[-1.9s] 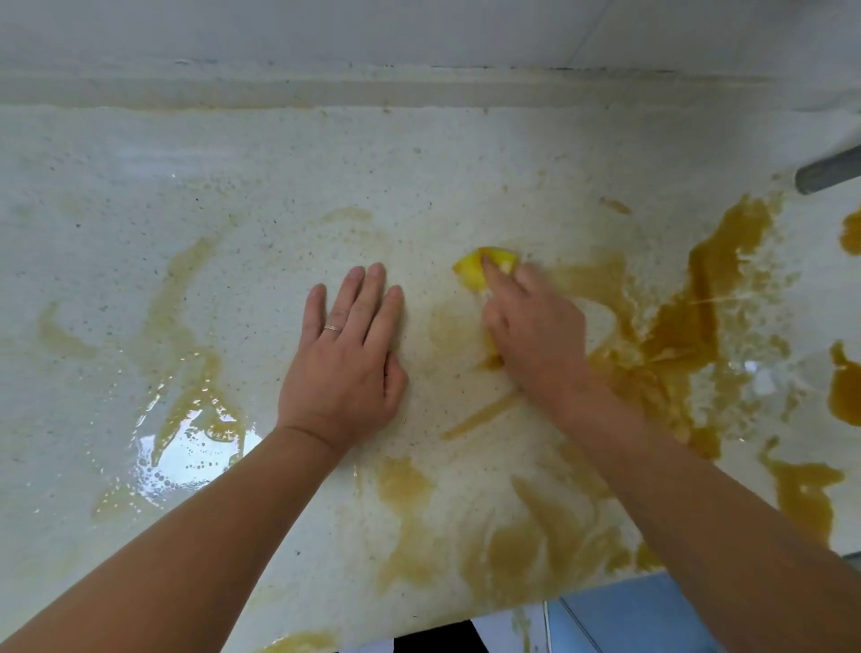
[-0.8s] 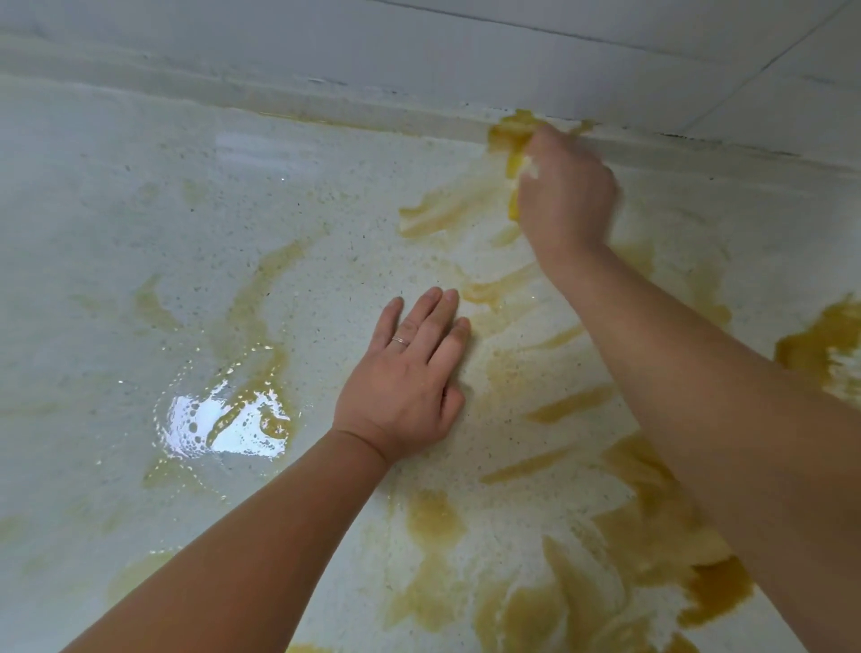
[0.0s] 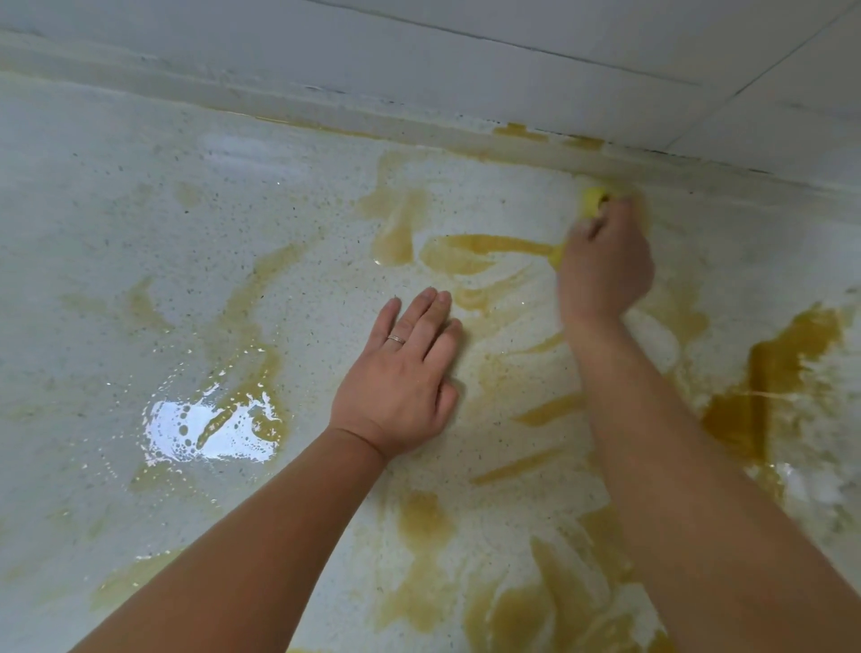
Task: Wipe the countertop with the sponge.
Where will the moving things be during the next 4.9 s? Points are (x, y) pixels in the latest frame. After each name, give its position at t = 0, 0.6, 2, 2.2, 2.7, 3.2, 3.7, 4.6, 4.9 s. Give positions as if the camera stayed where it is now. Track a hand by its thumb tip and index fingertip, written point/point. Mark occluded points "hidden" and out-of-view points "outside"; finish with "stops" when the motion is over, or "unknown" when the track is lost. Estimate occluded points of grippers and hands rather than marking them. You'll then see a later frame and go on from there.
yellow sponge: (591, 209) (612, 271) (747, 290) (654, 329) (731, 329) (759, 261) (761, 290) (786, 321) (742, 349)
left hand: (447, 373)/(446, 324) (462, 340)/(458, 290) (532, 313)/(535, 248) (532, 313)/(532, 249) (531, 315)/(533, 251) (526, 309)/(528, 248) (519, 306)/(523, 249) stops
right hand: (598, 219)/(600, 217) (645, 233)/(657, 240) (766, 270)/(787, 273) (679, 324)/(682, 327) (758, 314)/(766, 326) (796, 256)/(788, 266) (818, 266)/(809, 277) (852, 296)/(856, 297) (781, 330)/(772, 349)

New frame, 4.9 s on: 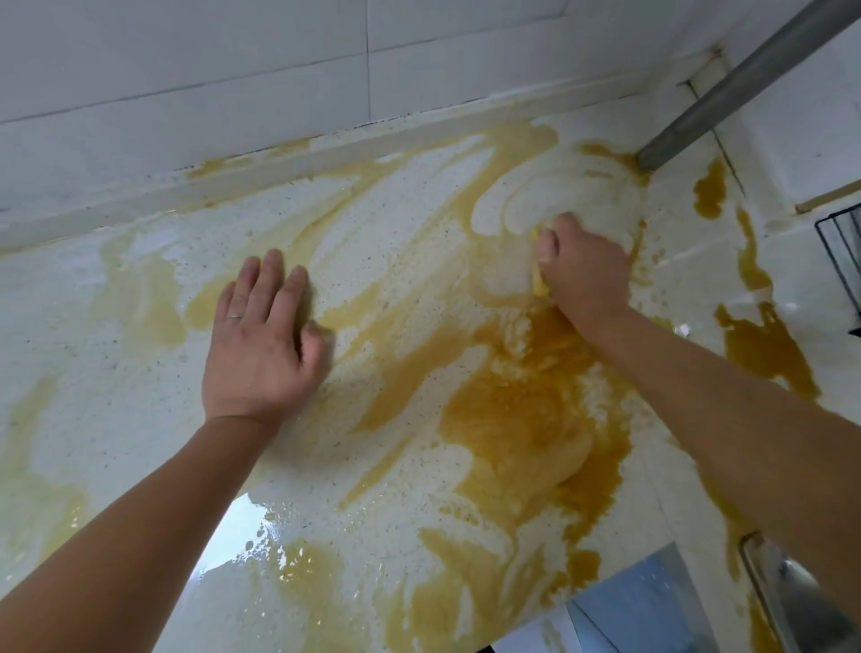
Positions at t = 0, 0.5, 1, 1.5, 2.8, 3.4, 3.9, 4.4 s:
yellow sponge: (541, 264) (409, 321) (479, 290) (563, 279) (559, 442) (474, 467) (369, 577) (474, 500)
left hand: (307, 324)/(292, 270) (306, 322)/(291, 268) (307, 325)/(292, 270) (315, 327)/(298, 281) (353, 592)/(347, 478) outside/(366, 538) outside/(361, 581) outside/(344, 595)
right hand: (558, 233)/(564, 252) (420, 316)/(427, 332) (485, 294)/(489, 308) (568, 266)/(580, 284) (517, 485)/(541, 428) (504, 522)/(463, 493) (408, 622)/(364, 594) (479, 531)/(470, 500)

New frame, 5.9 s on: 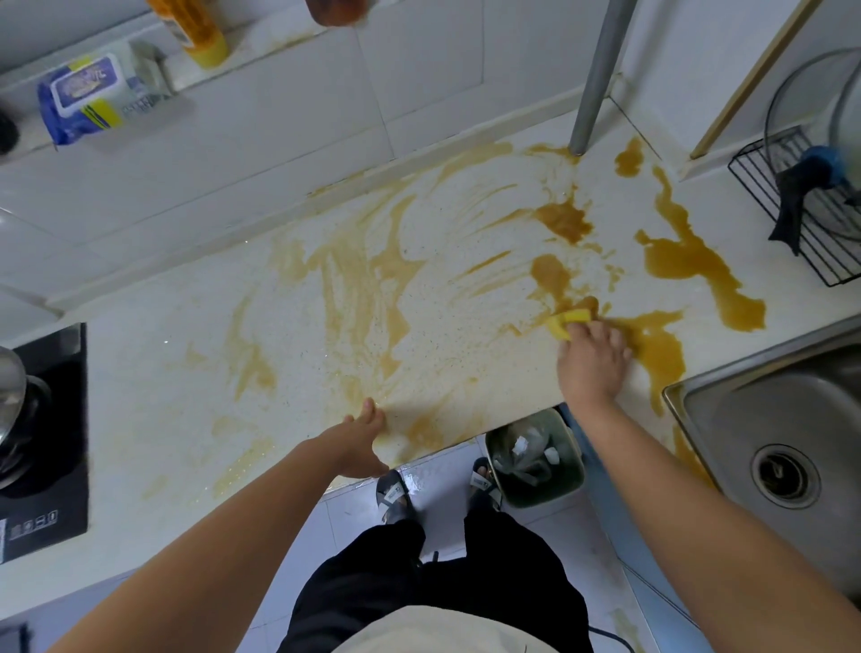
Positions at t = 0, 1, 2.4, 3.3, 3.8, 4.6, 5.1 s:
yellow sponge: (570, 323) (549, 330) (572, 336) (476, 377) (451, 387) (484, 388) (545, 348)
left hand: (385, 471)/(382, 406) (385, 471)/(382, 408) (388, 473)/(386, 419) (323, 513)/(342, 456) (325, 511)/(342, 455) (366, 486)/(378, 427) (434, 427)/(435, 371)
right hand: (568, 353)/(570, 341) (574, 361)/(547, 338) (563, 363)/(569, 333) (474, 413)/(469, 383) (462, 423)/(450, 393) (511, 416)/(498, 401) (560, 375)/(557, 363)

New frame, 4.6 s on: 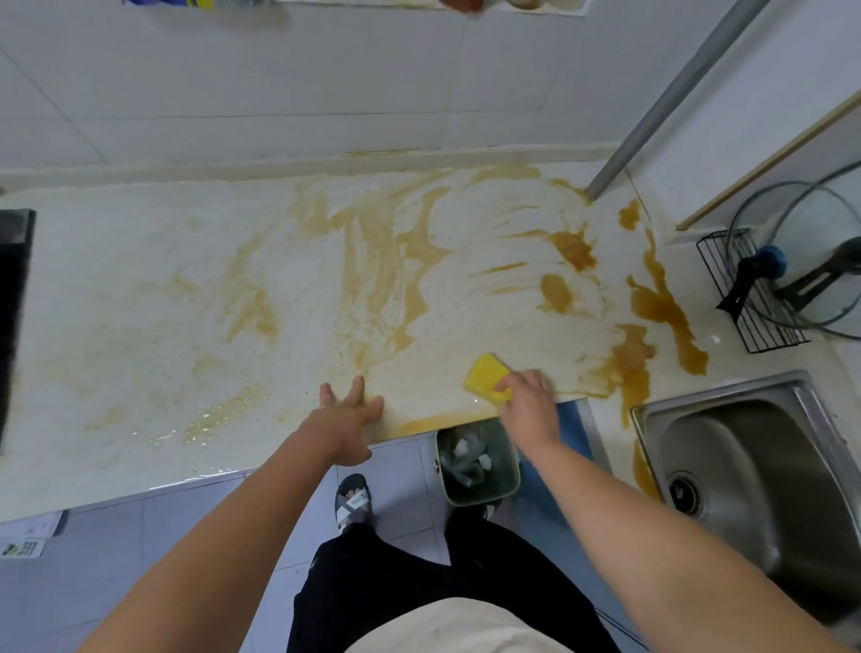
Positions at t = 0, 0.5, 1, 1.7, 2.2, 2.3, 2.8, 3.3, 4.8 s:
yellow sponge: (490, 378) (547, 354) (596, 319) (560, 308) (599, 260) (556, 269) (621, 241) (547, 221) (574, 162)
left hand: (364, 451)/(381, 397) (439, 405)/(445, 354) (448, 367)/(466, 316) (462, 347)/(474, 274) (454, 335)/(475, 274) (455, 333)/(475, 273) (453, 334)/(473, 271) (452, 335)/(474, 268) (485, 261)/(470, 233)
right hand: (511, 408)/(500, 392) (556, 380)/(554, 369) (590, 335)/(602, 317) (562, 329)/(561, 302) (597, 278)/(605, 261) (557, 291)/(558, 270) (615, 255)/(623, 246) (545, 236)/(545, 231) (572, 180)/(581, 166)

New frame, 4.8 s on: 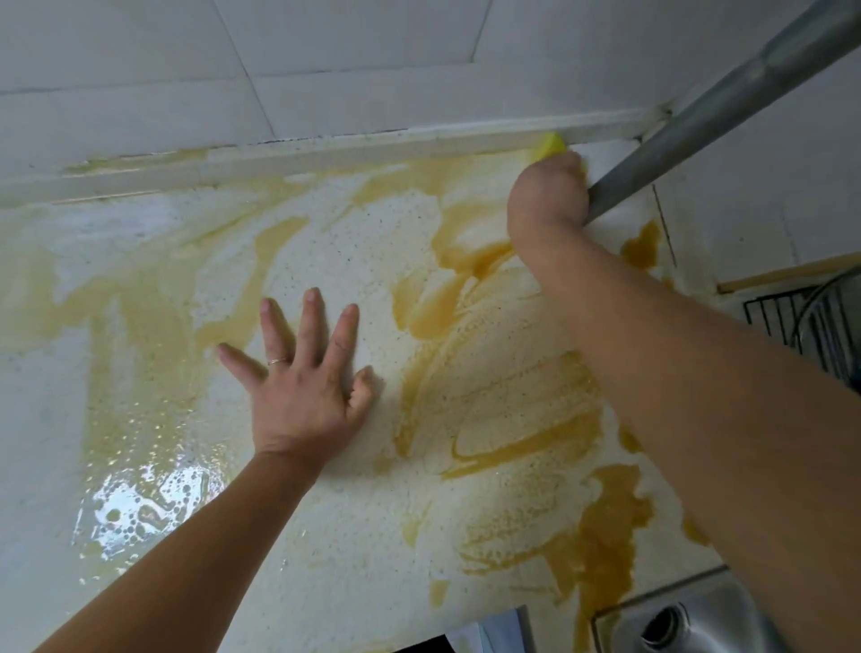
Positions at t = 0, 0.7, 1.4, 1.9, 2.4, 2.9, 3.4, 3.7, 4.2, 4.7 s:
yellow sponge: (550, 152) (560, 278) (662, 262) (664, 269) (637, 206) (593, 164) (618, 148) (623, 153) (603, 167) (650, 192)
left hand: (367, 368)/(346, 309) (385, 332)/(377, 279) (398, 314)/(399, 257) (398, 314)/(400, 257) (399, 308)/(399, 256) stops
right hand: (544, 189)/(563, 159) (550, 313)/(569, 271) (649, 291)/(670, 262) (657, 309)/(667, 284) (641, 232)/(633, 210) (588, 197)/(584, 181) (623, 187)/(623, 176) (620, 196)/(615, 199) (603, 207)/(593, 208) (636, 219)/(640, 203)

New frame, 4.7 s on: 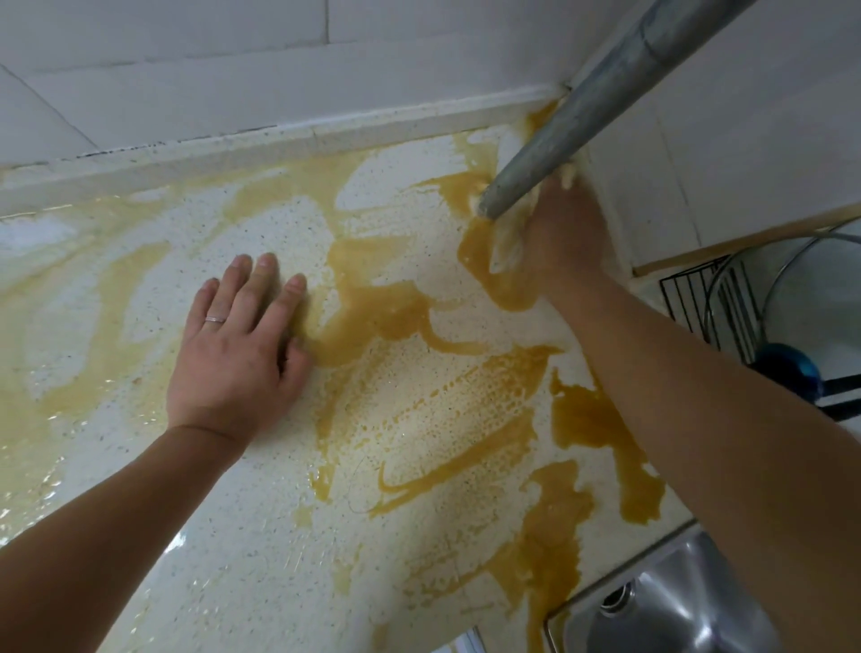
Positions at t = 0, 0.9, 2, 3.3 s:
yellow sponge: (560, 176) (577, 271) (515, 307) (532, 322)
right hand: (548, 206)/(551, 188) (576, 305)/(570, 297) (531, 352)/(522, 300) (514, 368)/(540, 320)

